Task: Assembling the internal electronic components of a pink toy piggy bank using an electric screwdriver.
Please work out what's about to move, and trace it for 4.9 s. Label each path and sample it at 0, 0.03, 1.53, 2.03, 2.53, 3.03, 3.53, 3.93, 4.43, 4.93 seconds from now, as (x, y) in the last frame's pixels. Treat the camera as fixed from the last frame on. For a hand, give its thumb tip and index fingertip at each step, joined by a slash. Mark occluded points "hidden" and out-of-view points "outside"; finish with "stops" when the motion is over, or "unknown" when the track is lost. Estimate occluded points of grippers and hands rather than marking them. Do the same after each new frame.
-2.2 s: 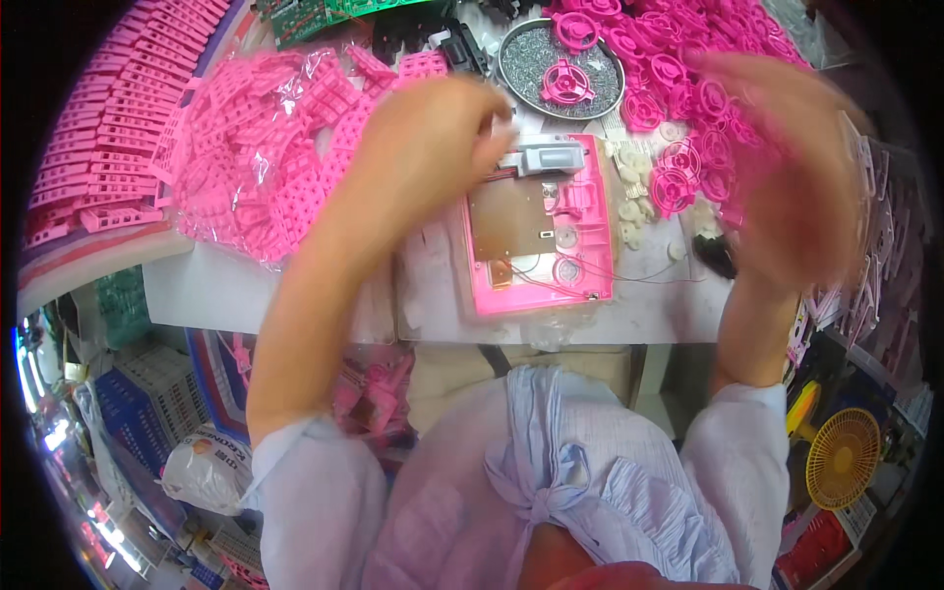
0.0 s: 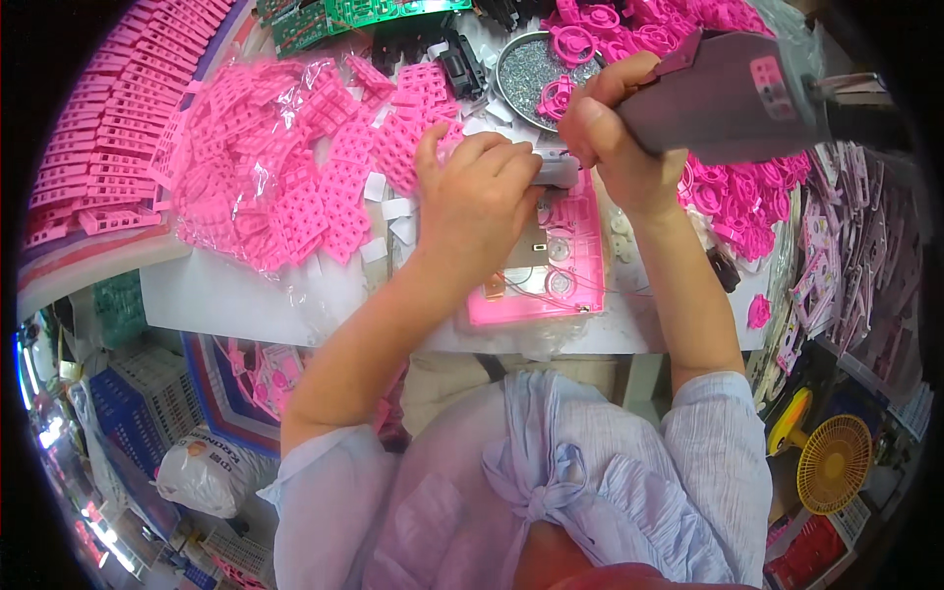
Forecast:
dark gray electric screwdriver: (723, 100) (726, 100) (826, 51) stops
magenta wheel knob: (558, 97) (558, 97) (559, 238) (554, 242) (554, 242) (554, 242) hidden hidden hidden hidden
pink piggy bank front panel: hidden hidden hidden hidden hidden (554, 257) (510, 244) (591, 237) (536, 214) (548, 227)
Hello Kitty printed card: hidden hidden hidden hidden hidden hidden (812, 261) (817, 273) (513, 261) (498, 283)
left hand: (536, 190)/(537, 161) (536, 190)/(537, 160) (552, 323)/(555, 268) (174, 118)/(155, 130) unknown
right hand: (583, 106)/(605, 99) (585, 108)/(607, 101) (571, 230)/(564, 219) (654, 264)/(648, 247) (649, 289)/(645, 279) (600, 331)/(599, 260) (791, 291)/(811, 259) (833, 290)/(861, 264) (624, 255)/(588, 211) (626, 251)/(574, 211)

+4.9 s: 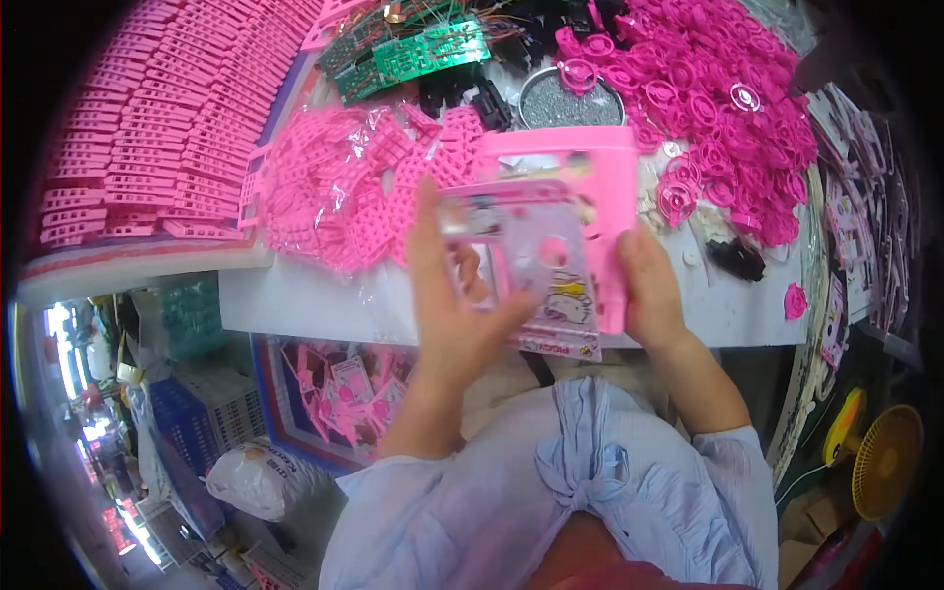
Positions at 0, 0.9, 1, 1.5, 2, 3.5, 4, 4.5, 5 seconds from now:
pink piggy bank front panel: (561, 221) (547, 239) (546, 241) (550, 244) (514, 210) (557, 240) stops
Hello Kitty printed card: (524, 268) (537, 260) (536, 263) (549, 266) (514, 229) hidden hidden hidden hidden
left hand: (530, 276)/(427, 188) (538, 254)/(461, 189) (537, 256)/(462, 192) (532, 244)/(451, 182) (428, 207)/(442, 188) (485, 239)/(520, 210) (550, 287)/(566, 256) (584, 271)/(587, 255) (565, 284)/(567, 265)
right hand: (622, 230)/(582, 208) (588, 257)/(558, 237) (578, 276)/(561, 242) (584, 302)/(560, 238) (596, 307)/(585, 247) (591, 267)/(585, 195) (642, 230)/(653, 219) (657, 218)/(660, 210) (616, 251)/(621, 246)

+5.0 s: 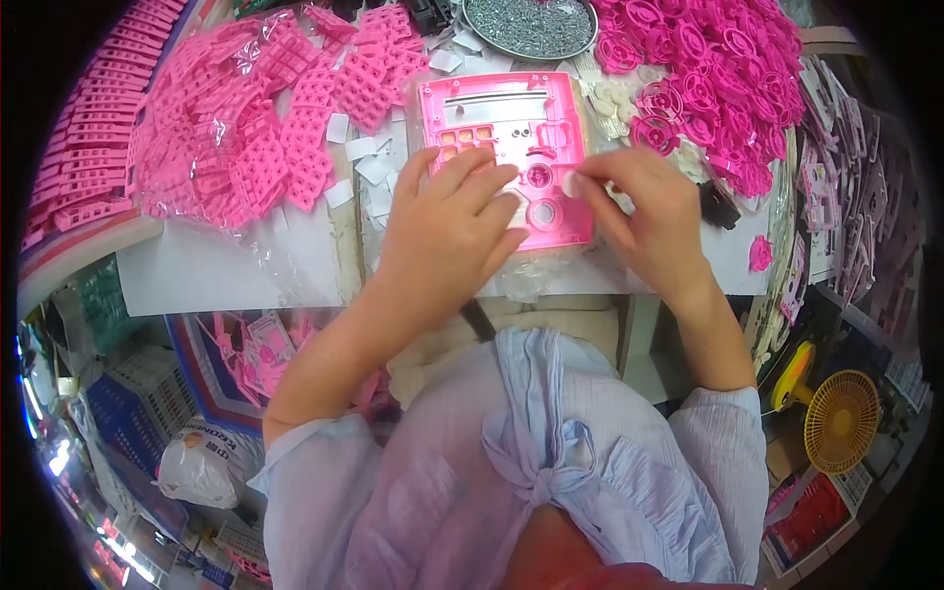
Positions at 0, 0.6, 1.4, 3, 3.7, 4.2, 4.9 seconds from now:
dark gray electric screwdriver: hidden hidden hidden hidden hidden (830, 211) (792, 163)
small white plastic disc: (571, 184) hidden hidden (542, 171) stops
left hand: (517, 222)/(521, 198) (509, 224)/(513, 198) (525, 24)/(508, 25) (518, 234)/(525, 216) (522, 218)/(535, 204) (553, 222)/(558, 213) (505, 17)/(498, 20)
right hand: (585, 184)/(591, 178) (547, 175)/(552, 147) (548, 180)/(554, 174) (694, 80)/(701, 66) unknown

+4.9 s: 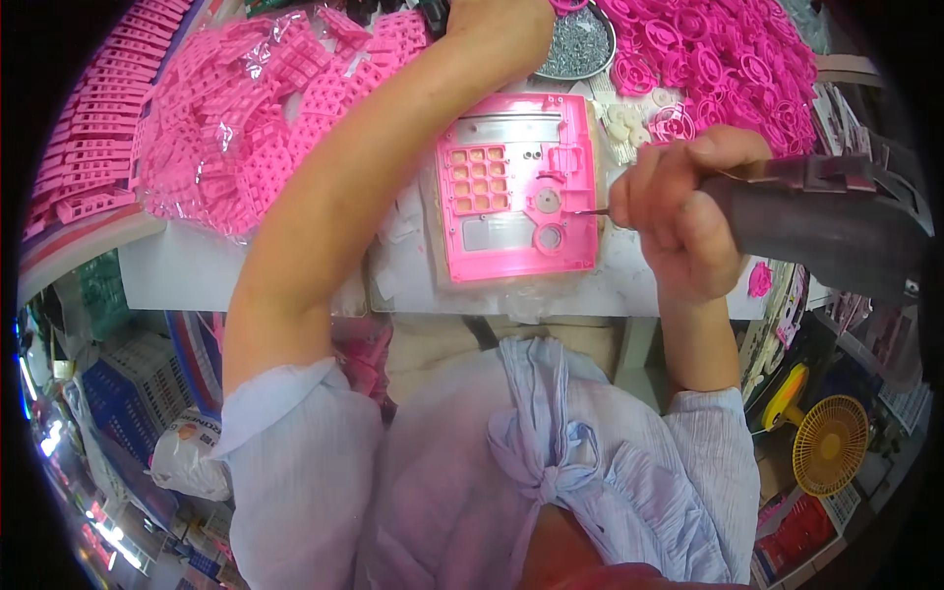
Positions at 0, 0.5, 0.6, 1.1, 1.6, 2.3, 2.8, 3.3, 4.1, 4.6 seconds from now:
dark gray electric screwdriver: (804, 221) (719, 186) (706, 201) (770, 269) (785, 255) hidden hidden hidden hidden hidden
pink button keypad: hidden hidden hidden hidden hidden hidden hidden (335, 132) (457, 260) (512, 318)
left hand: (522, 29)/(515, 31) (568, 38)/(542, 43) (557, 78)/(537, 80) (531, 246)/(543, 236) (505, 216)/(498, 199) outside outside (365, 149)/(346, 111) (439, 263)/(418, 274) (485, 306)/(464, 270)
right hand: (679, 204)/(685, 123) (579, 187)/(594, 145) (561, 192)/(579, 159) (699, 294)/(696, 175) (703, 235)/(700, 135) (818, 135)/(874, 135) (747, 217)/(761, 194) (577, 204)/(567, 185) (502, 295)/(480, 237) (528, 288)/(515, 254)

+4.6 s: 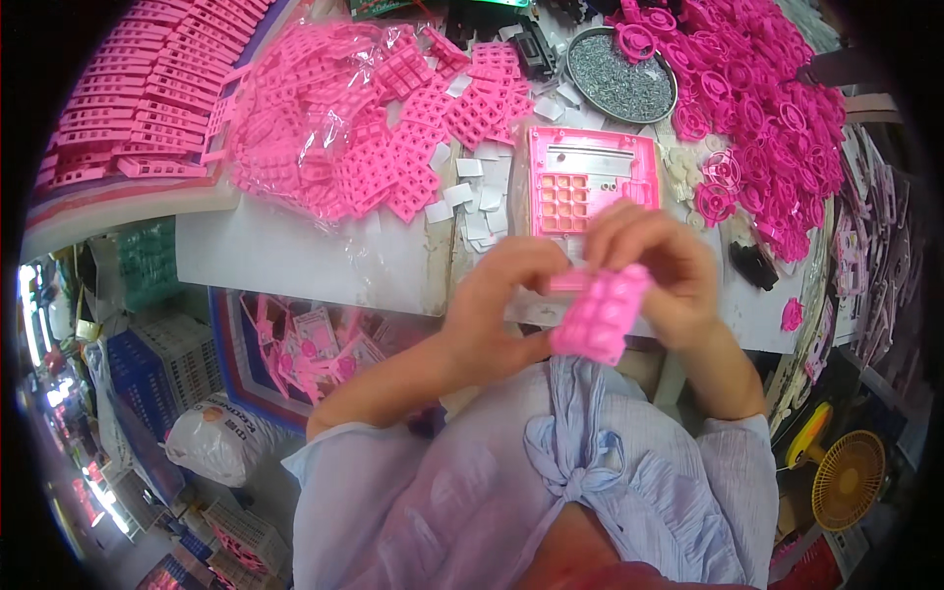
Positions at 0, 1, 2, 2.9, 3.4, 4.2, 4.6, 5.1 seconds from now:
pink button keypad: (600, 314) hidden (583, 221) (583, 221) (583, 221) (583, 221) (583, 221) hidden
wired circuit board: outside outside (479, 39) (461, 193) (451, 189) (545, 320) (608, 345) (579, 204)
small white paper tab: hidden hidden hidden (680, 225) (601, 202) hidden hidden hidden
left hand: (560, 313)/(552, 277) (402, 36)/(381, 30) (454, 47)/(454, 6) (479, 243)/(473, 187) (450, 228)/(486, 183) (538, 333)/(548, 315) (576, 364)/(596, 329) (531, 351)/(540, 295)
right hand: (610, 293)/(604, 263) (557, 307)/(549, 207) (589, 118)/(544, 79) (563, 246)/(542, 168) (588, 220)/(562, 191) (806, 304)/(809, 267) (602, 372)/(579, 316) (573, 200)/(563, 175)

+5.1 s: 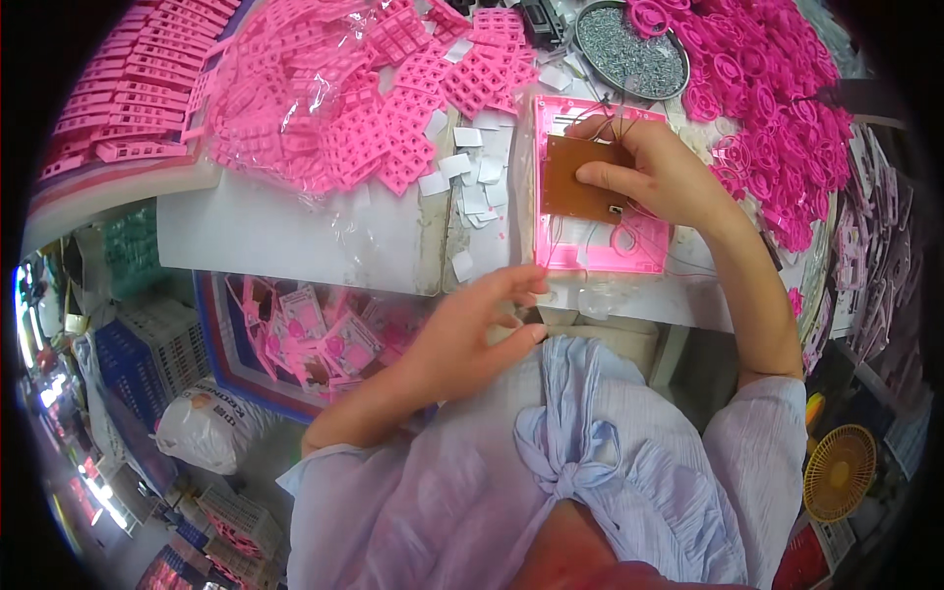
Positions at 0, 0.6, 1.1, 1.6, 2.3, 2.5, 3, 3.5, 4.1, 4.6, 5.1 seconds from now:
dark gray electric screwdriver: hidden hidden (845, 77) (838, 92) (807, 124) (788, 126) (767, 123) (819, 235) (792, 198) (767, 200) (798, 182)
left hand: (534, 332)/(544, 274) (572, 274)/(572, 206) (640, 114)/(627, 110) (643, 46)/(633, 45) (629, 68)/(615, 65) (570, 223)/(574, 212) (573, 225)/(572, 216) (586, 230)/(586, 220) (525, 210)/(513, 222) (550, 227)/(556, 216) (554, 217)/(551, 200)
right hand: (582, 175)/(571, 148) (588, 224)/(585, 177) unknown

